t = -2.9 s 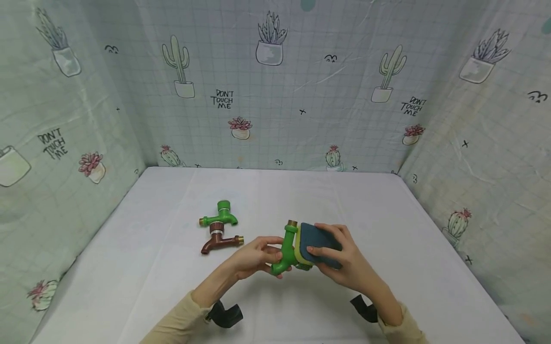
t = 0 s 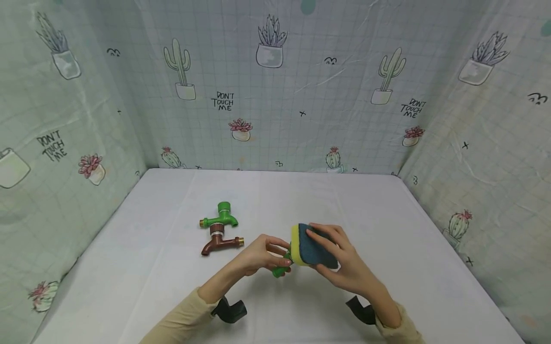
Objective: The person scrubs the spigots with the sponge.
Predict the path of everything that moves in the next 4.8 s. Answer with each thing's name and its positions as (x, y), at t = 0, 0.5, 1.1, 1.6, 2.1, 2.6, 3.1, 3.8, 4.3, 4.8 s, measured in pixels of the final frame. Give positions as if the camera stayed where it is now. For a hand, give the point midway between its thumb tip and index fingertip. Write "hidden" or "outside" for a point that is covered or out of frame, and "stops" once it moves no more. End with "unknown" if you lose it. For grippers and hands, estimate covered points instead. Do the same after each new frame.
green plastic spigot: (284, 264) (286, 255) (289, 249) (296, 252) (290, 254) (297, 267) (294, 263) (294, 259) (290, 229) (293, 242)
yellow and blue sponge: (313, 246) (315, 243) (314, 240) (319, 231) (311, 238) (320, 243) (323, 242) (317, 237) (308, 245) (324, 230)
left hand: (291, 259) (288, 252) (289, 246) (291, 250) (295, 252) (295, 259) (294, 258) (292, 240) (283, 228) (282, 234)
right hand: (308, 250) (309, 247) (311, 245) (315, 235) (308, 242) (316, 248) (318, 247) (310, 245) (300, 250) (317, 234)

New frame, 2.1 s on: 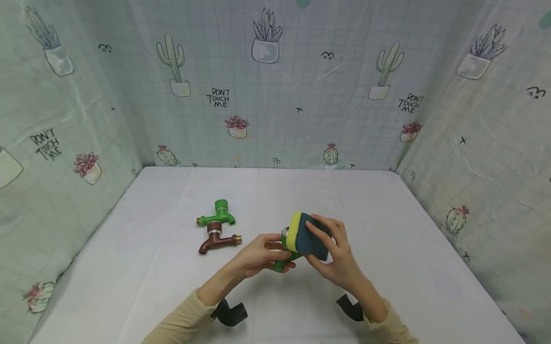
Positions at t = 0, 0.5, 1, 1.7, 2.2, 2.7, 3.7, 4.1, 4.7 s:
green plastic spigot: (288, 252) (294, 265) (292, 261) (291, 257) (287, 227) (291, 241) (285, 231) (279, 228) (289, 236)
yellow and blue sponge: (308, 236) (318, 241) (321, 241) (315, 235) (305, 243) (322, 228) (318, 236) (311, 243) (316, 234)
left hand: (292, 250) (292, 257) (292, 256) (289, 238) (280, 226) (279, 233) (269, 230) (270, 233) (282, 233)
right hand: (305, 240) (313, 247) (315, 245) (307, 243) (297, 248) (315, 231) (314, 239) (303, 246) (314, 238)

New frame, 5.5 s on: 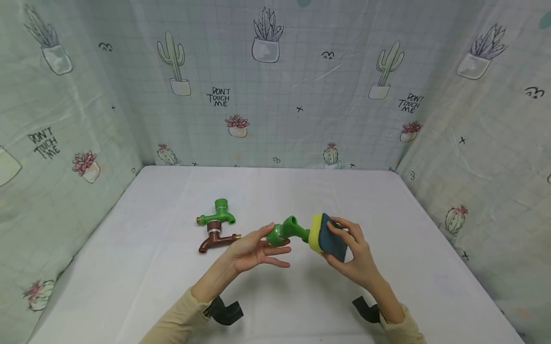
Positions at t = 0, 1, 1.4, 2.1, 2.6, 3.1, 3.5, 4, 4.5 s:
green plastic spigot: (290, 229) (271, 219) (264, 223) (269, 221) stops
yellow and blue sponge: (327, 237) (335, 235) (334, 235) (334, 234) (333, 234) (333, 230) (338, 225) (337, 217) (328, 221)
left hand: (276, 227) (265, 209) (262, 211) (268, 203) (263, 204) (256, 201) (248, 208) (245, 227) (255, 245)
right hand: (323, 240) (333, 240) (332, 239) (330, 238) (329, 239) (329, 235) (335, 229) (334, 219) (325, 220)

